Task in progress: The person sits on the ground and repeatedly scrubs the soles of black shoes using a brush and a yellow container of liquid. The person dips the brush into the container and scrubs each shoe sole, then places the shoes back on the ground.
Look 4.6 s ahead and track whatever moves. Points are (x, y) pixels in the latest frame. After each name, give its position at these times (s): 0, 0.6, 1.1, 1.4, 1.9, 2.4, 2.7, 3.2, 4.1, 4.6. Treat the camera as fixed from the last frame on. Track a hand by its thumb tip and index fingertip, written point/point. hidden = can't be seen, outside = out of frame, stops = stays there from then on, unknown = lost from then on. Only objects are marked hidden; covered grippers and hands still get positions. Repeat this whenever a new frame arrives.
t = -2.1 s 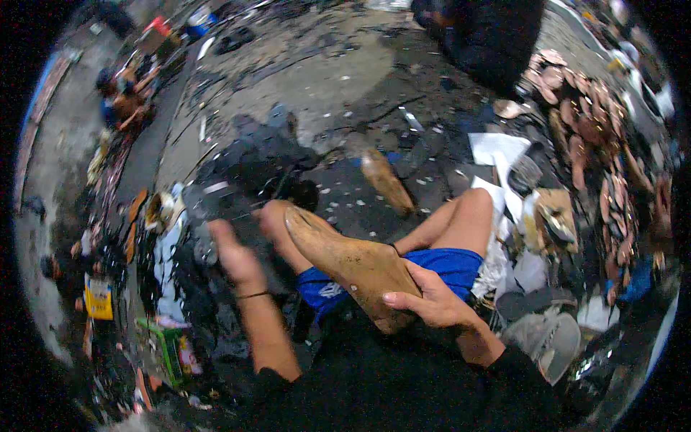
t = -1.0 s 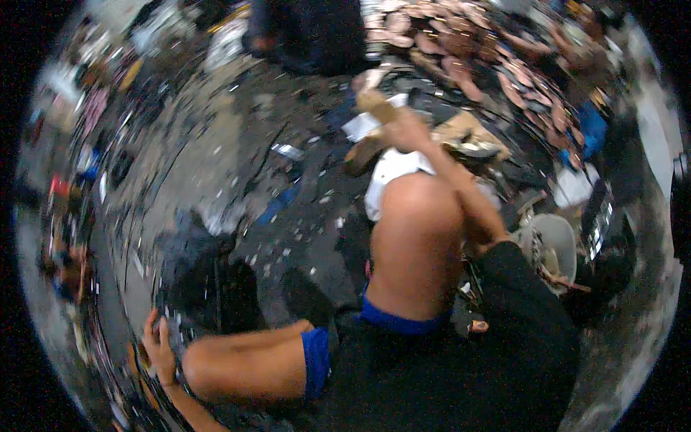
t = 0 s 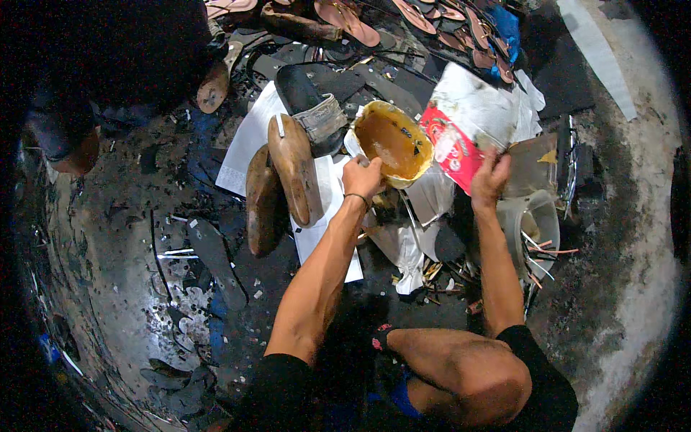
cardboard sheet: (466, 127) (365, 192) (365, 192) (365, 192) (371, 211) (361, 215) stops
yellow container of liquid: (391, 141) (256, 290) (258, 324) (249, 334) stops
wooden-handled brush: hidden hidden (370, 196) (384, 238) (461, 262) (391, 209) (364, 231) (216, 298) (314, 310) (241, 343)
black flip-flop: hidden hidden hidden hidden hidden hidden hidden hidden (265, 368) (247, 368)
left hand: (377, 159)/(366, 159) (239, 332)/(244, 327) (243, 323)/(223, 313) (381, 212)/(388, 211) (365, 220)/(371, 198) (250, 369)/(233, 362) (327, 418)/(315, 417) (254, 425)/(240, 430) (272, 353)/(249, 355) (254, 356)/(229, 353)
right hand: (495, 148)/(498, 147) (398, 242)/(390, 226) (360, 215)/(368, 200) (380, 262)/(374, 253) (475, 259)/(452, 252) (386, 242)/(381, 235) (365, 235)/(361, 228) (225, 309)/(212, 294) (314, 323)/(304, 305) (249, 361)/(234, 346)

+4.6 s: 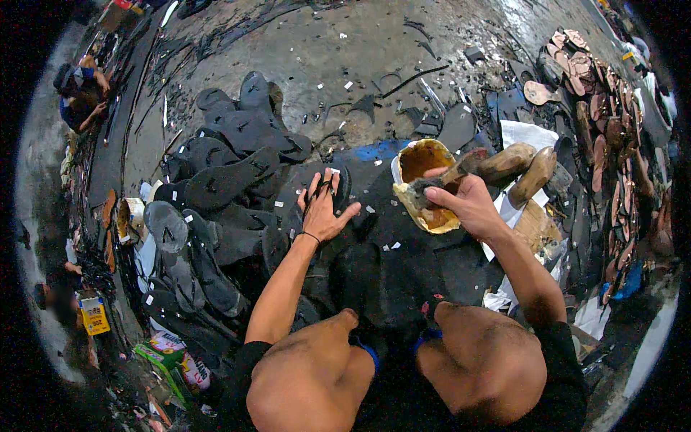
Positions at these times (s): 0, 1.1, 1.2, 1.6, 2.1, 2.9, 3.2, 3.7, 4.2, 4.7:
wooden-handled brush: (445, 178) (404, 117) (413, 112) (436, 165) (449, 193) (353, 188) (375, 217) (420, 62) (390, 269) (470, 245)
black flip-flop: (327, 200) (355, 212) (335, 218) (322, 251) (313, 190) (350, 145) (325, 149) (332, 159) (338, 121) (358, 55)
left hand: (354, 202)/(335, 175) (308, 192)/(346, 174) (292, 193)/(324, 176) (287, 233)/(311, 223) (296, 191)/(315, 196) (303, 162)/(334, 155) (280, 165)/(311, 153) (308, 173)/(338, 167) (318, 116)/(339, 110) (357, 80)/(346, 74)
right hand: (427, 191)/(423, 173) (392, 130)/(395, 109) (389, 131)/(389, 114) (430, 176)/(433, 166) (437, 210)/(434, 186) (356, 196)/(332, 174) (362, 222)/(346, 204) (393, 82)/(394, 65) (388, 275)/(368, 264) (474, 240)/(464, 235)

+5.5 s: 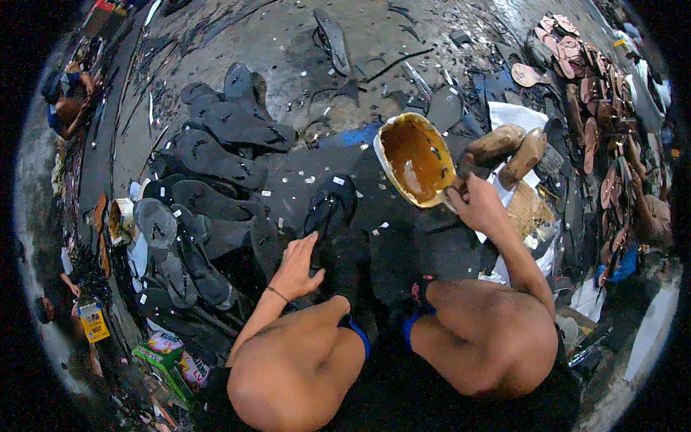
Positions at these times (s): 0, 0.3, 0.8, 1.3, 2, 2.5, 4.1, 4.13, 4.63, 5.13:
wooden-handled brush: (459, 181) (449, 194) (369, 98) (396, 73) (444, 138) (385, 146) (444, 162) (431, 160) (456, 190) (380, 146)
black flip-flop: (327, 216) (329, 206) (323, 207) (302, 202) (289, 240) (309, 156) (296, 44) stops
black flip-flop: hidden hidden hidden hidden hidden hidden (242, 129) (233, 133) (319, 222) (318, 208)
left hand: (318, 269)/(315, 235) (350, 214)/(333, 184) (280, 179)/(311, 163) (276, 177)/(305, 157) (268, 236)/(293, 226) (279, 160)/(312, 154) (272, 117)/(269, 101) (277, 135)/(276, 109) (303, 268)/(309, 240) (341, 213)/(324, 182)
right hand: (445, 183)/(458, 173) (444, 208)/(444, 197) (357, 132)/(353, 115) (359, 105)/(363, 89) (428, 150)/(432, 140) (371, 175)/(367, 154) (429, 171)/(431, 161) (429, 165)/(430, 156) (446, 201)/(455, 190) (364, 164)/(362, 146)

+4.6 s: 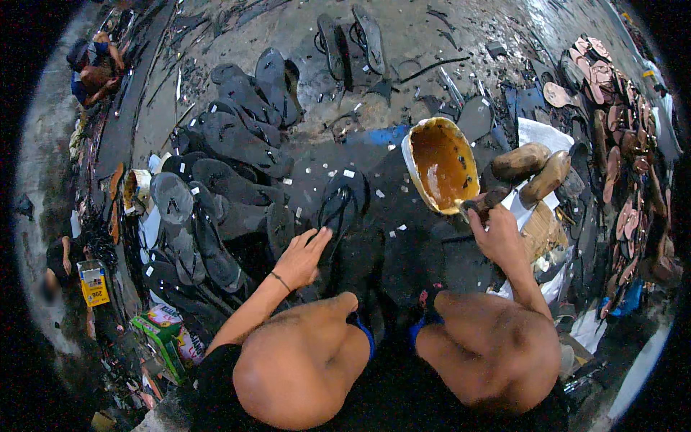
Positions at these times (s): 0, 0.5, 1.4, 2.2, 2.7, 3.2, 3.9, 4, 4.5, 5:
wooden-handled brush: (479, 203) (413, 149) (416, 76) (483, 234) (390, 115) (376, 259) (367, 243) (388, 232) (493, 190) (451, 182)
black flip-flop: (339, 216) (341, 202) (333, 188) (306, 230) (357, 154) (334, 127) (347, 127) (356, 89) (403, 40) (403, 40)
black flip-flop: hidden hidden hidden hidden hidden hidden hidden hidden (280, 81) (324, 199)
left hand: (317, 259)/(327, 232) (362, 210)/(350, 178) (299, 170)/(335, 150) (284, 226)/(306, 218) (321, 144)/(356, 143) (319, 138)/(343, 143) (318, 107)/(348, 104) (331, 72)/(358, 70) (381, 57)/(374, 49) (292, 216)/(290, 203)
right hand: (468, 213)/(478, 203) (395, 166)/(395, 147) (393, 99)/(397, 86) (477, 250)/(484, 236) (367, 140)/(362, 117) (370, 241)/(342, 222) (372, 251)/(348, 229) (385, 248)/(371, 226) (474, 191)/(477, 183) (447, 207)/(459, 200)

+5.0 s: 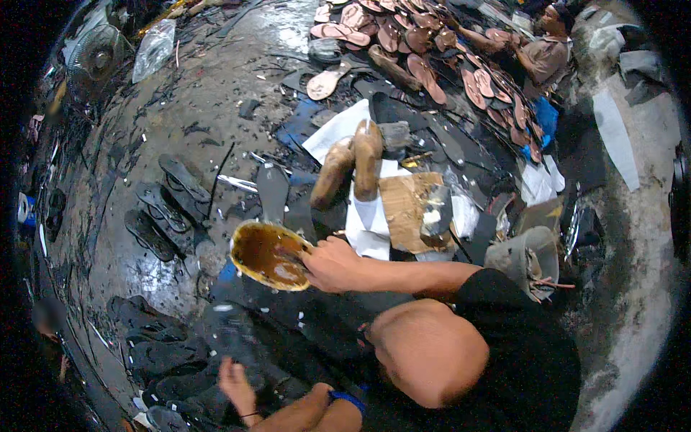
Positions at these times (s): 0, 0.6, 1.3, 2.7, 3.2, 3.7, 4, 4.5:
wooden-handled brush: (294, 254) (300, 278) (211, 293) (216, 294) (233, 331) (235, 358) (266, 360) (331, 242)
black flip-flop: (240, 340) (243, 331) (217, 345) (192, 314) (168, 321) (181, 310) (178, 286) (194, 160)
left hand: (236, 366)/(228, 358) (260, 314)/(234, 306) (201, 344)/(210, 322) (190, 317)/(203, 298) (186, 324)/(185, 304) (183, 309)/(197, 295) (169, 279)/(179, 262) (207, 171)/(204, 171)
right hand: (309, 274)/(313, 258) (301, 297)/(301, 289) (215, 317)/(206, 304) (218, 321)/(210, 310) (254, 358)/(229, 354) (229, 351)/(204, 350) (277, 362)/(247, 363) (319, 258)/(315, 246)

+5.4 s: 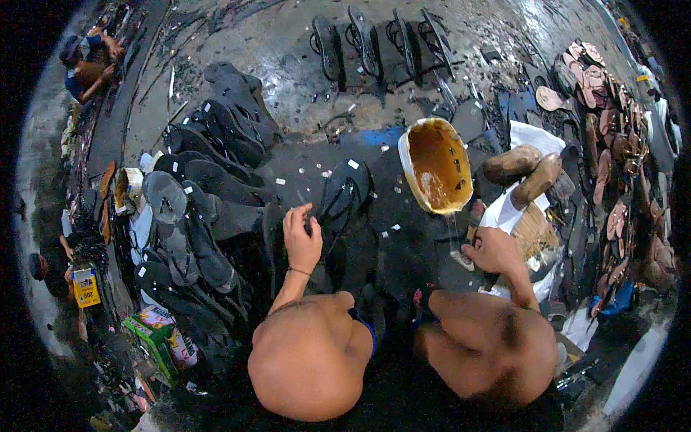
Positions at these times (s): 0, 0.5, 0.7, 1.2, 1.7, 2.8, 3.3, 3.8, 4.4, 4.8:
wooden-handled brush: (471, 238) (426, 165) (367, 200) (389, 118) (450, 148) (383, 267) (374, 219) (418, 204) (455, 165) (460, 205)
black flip-flop: (341, 203) (347, 207) (348, 187) (346, 207) (318, 235) (327, 124) (382, 120) (312, 71) (281, 53) (281, 53)
black flip-flop: hidden hidden hidden hidden hidden hidden hidden (237, 114) (218, 139) (325, 206)
left hand: (316, 221)/(309, 207) (324, 160)/(345, 156) (324, 163)/(346, 158) (309, 180)/(338, 160) (292, 217)/(316, 213) (291, 135)/(321, 123) (336, 128)/(366, 127) (294, 74)/(301, 75) (222, 136)/(211, 144) (351, 230)/(331, 199)
right hand: (469, 247)/(480, 246) (403, 180)/(406, 152) (362, 209)/(349, 192) (367, 139)/(370, 125) (431, 151)/(434, 142) (379, 254)/(360, 243) (370, 201)/(358, 182) (398, 218)/(397, 197) (438, 172)/(442, 161) (452, 221)/(466, 218)

